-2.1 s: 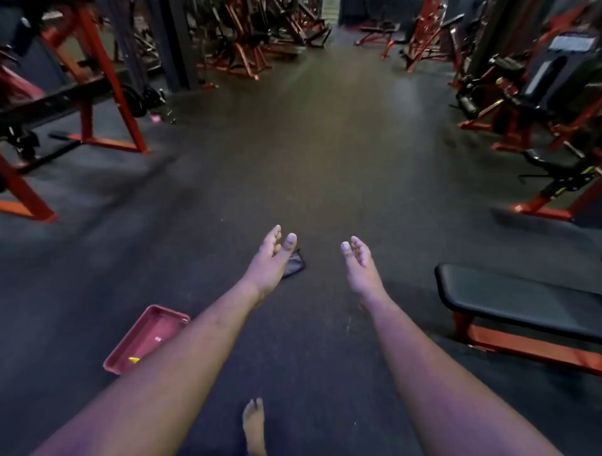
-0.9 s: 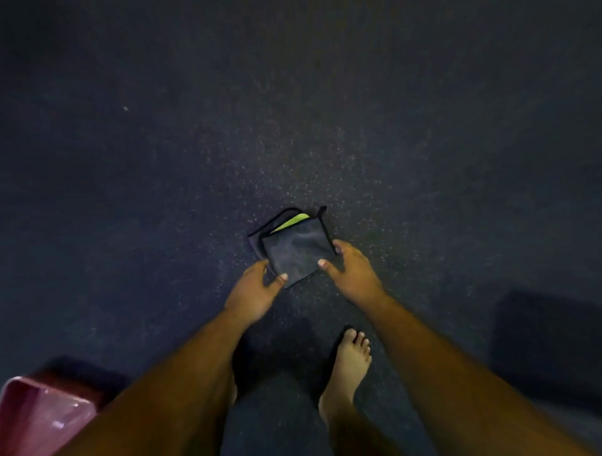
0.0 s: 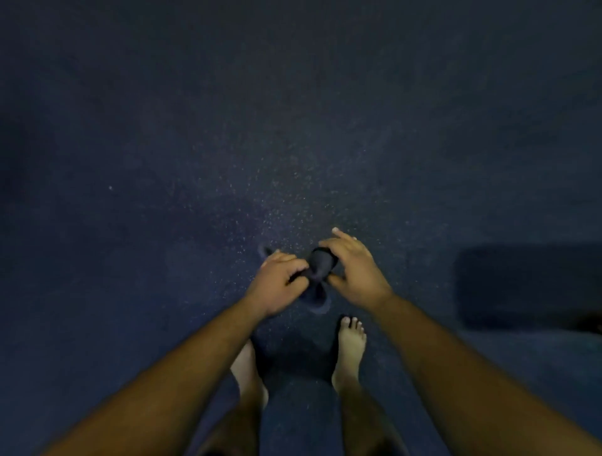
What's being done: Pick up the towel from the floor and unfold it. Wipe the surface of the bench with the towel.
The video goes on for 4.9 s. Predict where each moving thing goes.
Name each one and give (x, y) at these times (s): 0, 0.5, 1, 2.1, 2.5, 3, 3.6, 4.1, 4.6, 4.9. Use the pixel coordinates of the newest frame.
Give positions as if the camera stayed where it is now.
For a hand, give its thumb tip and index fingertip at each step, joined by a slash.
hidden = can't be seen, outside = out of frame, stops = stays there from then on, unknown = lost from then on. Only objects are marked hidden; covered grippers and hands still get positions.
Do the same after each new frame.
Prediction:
dark grey towel: (314, 274) (596, 284) outside outside hidden outside outside outside outside outside
left hand: (304, 279)/(299, 281) outside unknown

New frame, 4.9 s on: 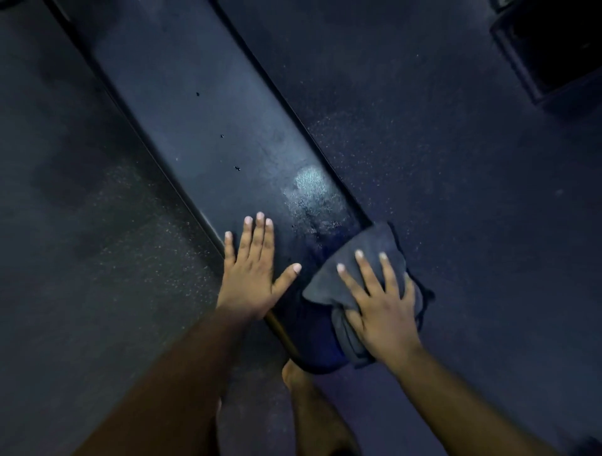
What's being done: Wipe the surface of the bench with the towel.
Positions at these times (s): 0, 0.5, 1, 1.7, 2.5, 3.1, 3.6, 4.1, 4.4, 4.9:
dark grey towel: (365, 285) (347, 283) (311, 283) (302, 251) (321, 233) (242, 100) (201, 49) outside (186, 18) outside
left hand: (296, 263)/(266, 220) (280, 268)/(248, 227) (245, 269)/(214, 225) (249, 270)/(220, 222) (256, 251)/(225, 205) (200, 164)/(175, 126) (156, 107)/(128, 70) (139, 59)/(107, 27) (125, 44)/(85, 18) (121, 60)/(79, 34)
right hand: (345, 307)/(344, 261) (326, 311)/(320, 271) (278, 326)/(284, 279) (261, 262)/(268, 217) (288, 243)/(292, 207) (208, 111)/(210, 72) (166, 58)/(168, 19) outside (165, 40)/(153, 4) outside

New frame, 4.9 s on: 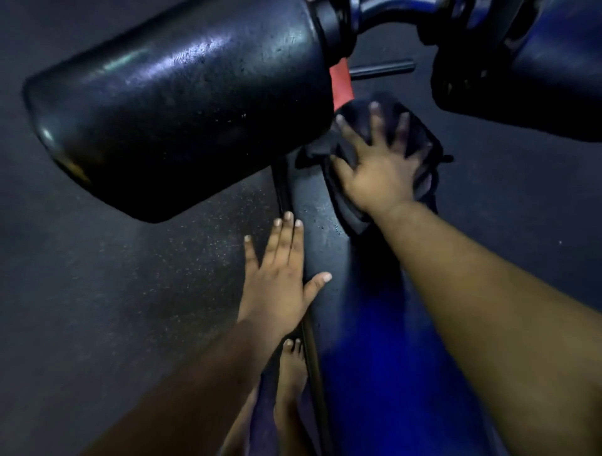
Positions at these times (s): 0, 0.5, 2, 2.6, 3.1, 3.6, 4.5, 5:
dark grey towel: (376, 158) (383, 144) (344, 260) (367, 351) (386, 391) outside outside outside
left hand: (326, 270)/(294, 221) (327, 291)/(301, 241) (312, 337)/(269, 269) (306, 360)/(271, 279) (335, 403)/(311, 311) (338, 424)/(314, 328) outside/(375, 438) outside
right hand: (336, 158)/(345, 121) (329, 165)/(326, 134) (304, 314)/(288, 275) (338, 398)/(314, 353) (341, 430)/(336, 382) outside/(326, 452) outside outside

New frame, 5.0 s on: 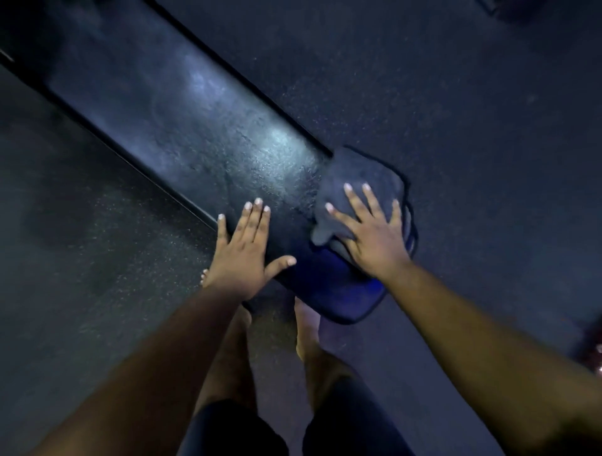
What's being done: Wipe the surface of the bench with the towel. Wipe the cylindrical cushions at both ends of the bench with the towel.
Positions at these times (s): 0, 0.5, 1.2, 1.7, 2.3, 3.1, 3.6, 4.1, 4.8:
dark grey towel: (365, 202) (275, 191) (339, 391) hidden hidden hidden hidden hidden hidden
left hand: (293, 256)/(263, 208) (240, 255)/(200, 220) (293, 353)/(244, 303) unknown
right hand: (338, 236)/(332, 204) (228, 222)/(212, 192) (371, 356)/(349, 337) unknown

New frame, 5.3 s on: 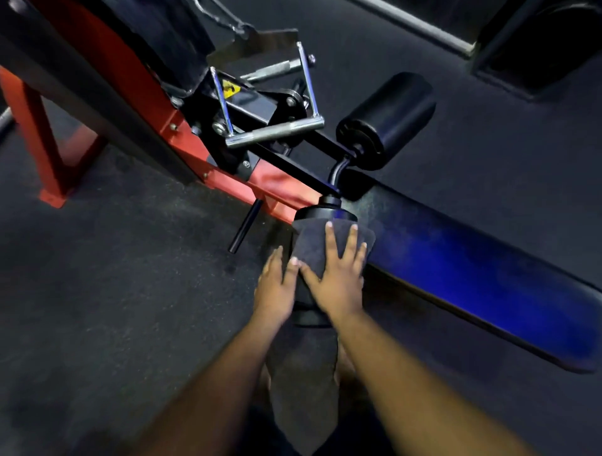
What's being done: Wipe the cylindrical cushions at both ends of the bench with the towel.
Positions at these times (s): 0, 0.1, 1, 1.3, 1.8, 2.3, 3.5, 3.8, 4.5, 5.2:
dark grey towel: (329, 259) (330, 261) (329, 274) (328, 238) (337, 232) (333, 264) (416, 83) (409, 90) (410, 93) (408, 120)
left hand: (296, 258)/(281, 248) (297, 270)/(286, 256) (303, 269)/(292, 257) (323, 274)/(293, 250) (323, 270)/(294, 251) (310, 260)/(299, 253) (381, 152)/(347, 107) (378, 150)/(349, 122) (381, 150)/(348, 100) (374, 153)/(349, 99)
right hand: (297, 261)/(329, 225) (306, 268)/(327, 236) (313, 264)/(312, 241) (335, 217)/(337, 198) (320, 215)/(329, 191) (308, 270)/(312, 238) (380, 88)/(383, 84) (370, 109)/(373, 100) (391, 96)/(409, 75) (405, 114)/(424, 107)

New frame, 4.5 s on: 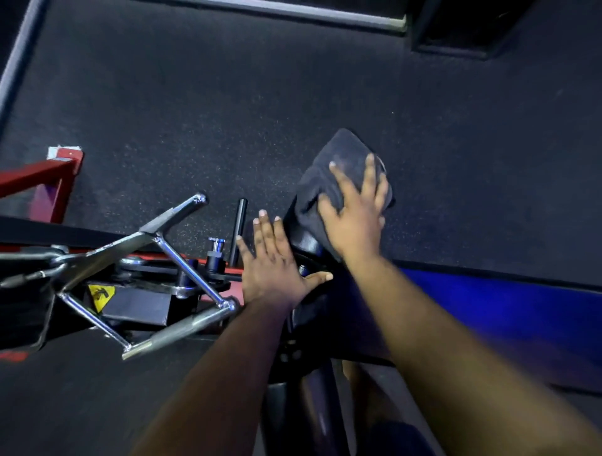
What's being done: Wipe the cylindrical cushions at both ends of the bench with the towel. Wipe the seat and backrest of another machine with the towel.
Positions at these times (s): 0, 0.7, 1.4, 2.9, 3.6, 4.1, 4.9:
dark grey towel: (342, 188) (351, 220) (325, 216) (339, 226) outside hidden hidden
left hand: (331, 269)/(270, 218) (325, 270)/(271, 218) (319, 267)/(280, 220) (321, 274)/(266, 219) outside unknown
right hand: (320, 200)/(333, 166) (345, 219)/(366, 195) (299, 237)/(299, 212) (337, 245)/(332, 215) outside/(346, 455) unknown

